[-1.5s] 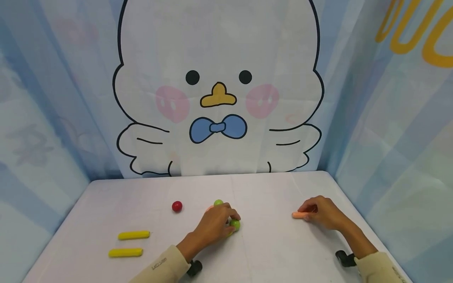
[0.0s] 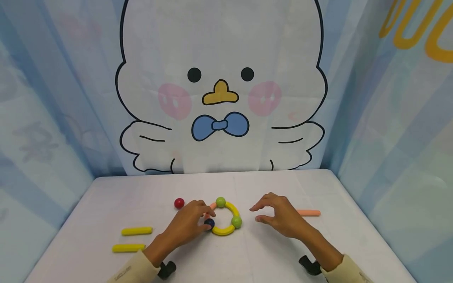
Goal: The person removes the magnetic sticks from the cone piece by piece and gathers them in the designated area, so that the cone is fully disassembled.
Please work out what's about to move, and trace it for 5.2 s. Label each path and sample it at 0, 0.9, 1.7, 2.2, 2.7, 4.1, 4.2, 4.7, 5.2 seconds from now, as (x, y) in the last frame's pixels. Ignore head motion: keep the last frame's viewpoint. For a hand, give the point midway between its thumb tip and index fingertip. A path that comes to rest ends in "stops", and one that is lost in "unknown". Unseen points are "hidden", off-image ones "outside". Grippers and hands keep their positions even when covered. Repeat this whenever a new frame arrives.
curved yellow magnetic stick: (224, 232) (226, 232) (227, 234) (227, 236) (228, 234) (247, 233) stops
green magnetic ball: (236, 222) hidden hidden (236, 221) (237, 220) (242, 214) stops
dark blue magnetic ball: (209, 224) (212, 226) (211, 225) (209, 224) (208, 223) (197, 213) stops
left hand: (214, 222) (218, 228) (217, 227) (215, 225) (215, 225) (203, 214) (204, 214) (229, 212) (245, 213)
right hand: (254, 214) (225, 233) (226, 234) (227, 224) (232, 219) (239, 215) (239, 214) (248, 215) (248, 224)

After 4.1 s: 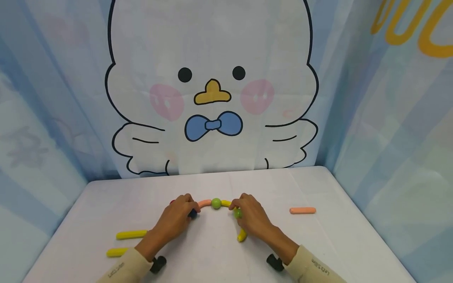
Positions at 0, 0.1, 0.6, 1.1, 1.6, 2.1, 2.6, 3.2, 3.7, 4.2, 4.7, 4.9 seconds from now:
curved yellow magnetic stick: (243, 233) (243, 232) (244, 231) (244, 231) (244, 230) (249, 231) (275, 221) (290, 224) (291, 224) hidden hidden hidden
curved yellow magnetic stick: (229, 204) (229, 204) (231, 204) (234, 207) hidden hidden hidden hidden hidden hidden hidden (237, 209)
green magnetic ball: (238, 213) (239, 213) (239, 214) (240, 215) (239, 214) (238, 215) (238, 215) (238, 214) (238, 215) (240, 219) (237, 224) (234, 224)
green magnetic ball: (216, 204) (216, 203) (216, 205) hidden hidden hidden hidden hidden hidden hidden (228, 200) (229, 201)
curved peach magnetic stick: (203, 204) (204, 203) (203, 204) (202, 204) (202, 204) (202, 204) (202, 204) (202, 204) (202, 204) (208, 200) (216, 197) (217, 196)
dark blue magnetic ball: (193, 214) (193, 213) (193, 214) (192, 214) (192, 214) (192, 214) (192, 214) (192, 214) (192, 214) (196, 207) (203, 202) (204, 199)
left hand: (198, 215) (200, 214) (225, 212) (241, 213) (242, 213) (242, 213) (241, 213) (241, 212) (241, 214) (244, 219) (243, 224) (240, 225)
right hand: (235, 214) (235, 213) (244, 214) (243, 223) (242, 224) (247, 224) (272, 214) (287, 217) (286, 217) (279, 209) (265, 208) (259, 207)

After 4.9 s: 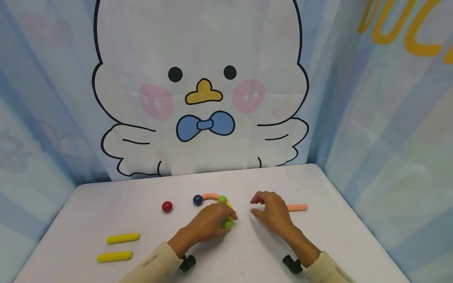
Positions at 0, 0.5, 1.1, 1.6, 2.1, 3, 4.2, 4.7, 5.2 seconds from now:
green magnetic ball: (227, 223) (224, 223) (222, 224) (220, 224) (213, 226) (179, 221) (141, 209) stops
left hand: (234, 224) (231, 223) (228, 224) (227, 224) (219, 228) (184, 222) (147, 210) (147, 208) (177, 199)
right hand: (252, 206) (240, 204) (229, 202) stops

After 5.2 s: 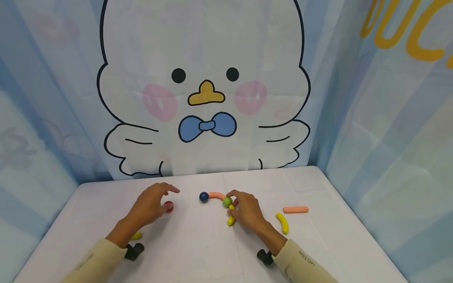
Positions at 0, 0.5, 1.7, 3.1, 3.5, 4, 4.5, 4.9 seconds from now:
curved yellow magnetic stick: (232, 215) (232, 215) (234, 217) (268, 223) (267, 226) hidden hidden hidden
green magnetic ball: (227, 202) (227, 202) (227, 203) (223, 208) (219, 210) stops
curved peach magnetic stick: (217, 195) (217, 196) (222, 197) hidden (225, 203) stops
dark blue magnetic ball: (204, 197) (204, 197) hidden (209, 189) (216, 190) (221, 190) stops
left hand: (178, 199) (213, 198) (228, 201) (230, 209) (228, 208) (223, 209) stops
right hand: (228, 203) (230, 202) (235, 212) (266, 217) (262, 211) (243, 204) (228, 194) (225, 192)

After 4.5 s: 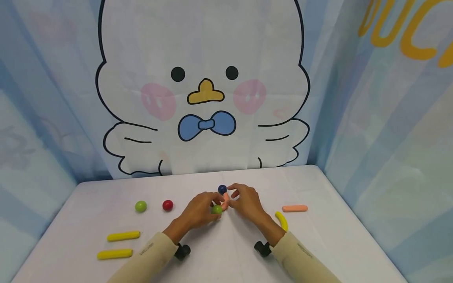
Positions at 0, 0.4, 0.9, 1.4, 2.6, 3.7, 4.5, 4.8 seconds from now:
green magnetic ball: (217, 210) (216, 210) (212, 212) (204, 218) (147, 217) (130, 220) stops
dark blue magnetic ball: (222, 189) (223, 190) (222, 191) (222, 190) (222, 190) (221, 190) (216, 196) (212, 200)
left hand: (223, 209) (223, 210) (220, 212) (211, 219) (154, 219) (136, 218) (171, 205) (192, 204)

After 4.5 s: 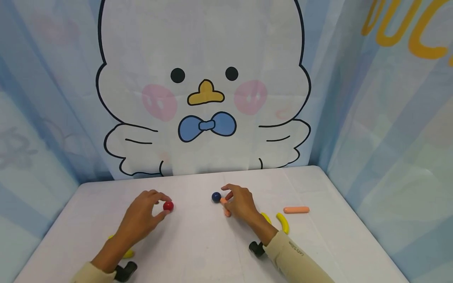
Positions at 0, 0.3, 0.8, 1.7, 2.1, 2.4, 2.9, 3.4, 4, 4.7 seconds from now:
curved peach magnetic stick: (226, 206) (225, 207) (223, 208) (227, 212) (244, 215) (253, 219) stops
dark blue magnetic ball: (217, 197) (213, 201) (210, 208) (209, 207) (209, 207) (209, 207) (209, 207) (208, 212) (177, 216) (151, 218)
left hand: (172, 207) (192, 205) (210, 206) (214, 206) (214, 206) (215, 207) (215, 207) (214, 213) (183, 218) (158, 218)
right hand: (224, 195) (222, 198) (222, 204) (225, 211) (241, 212) (250, 216) stops

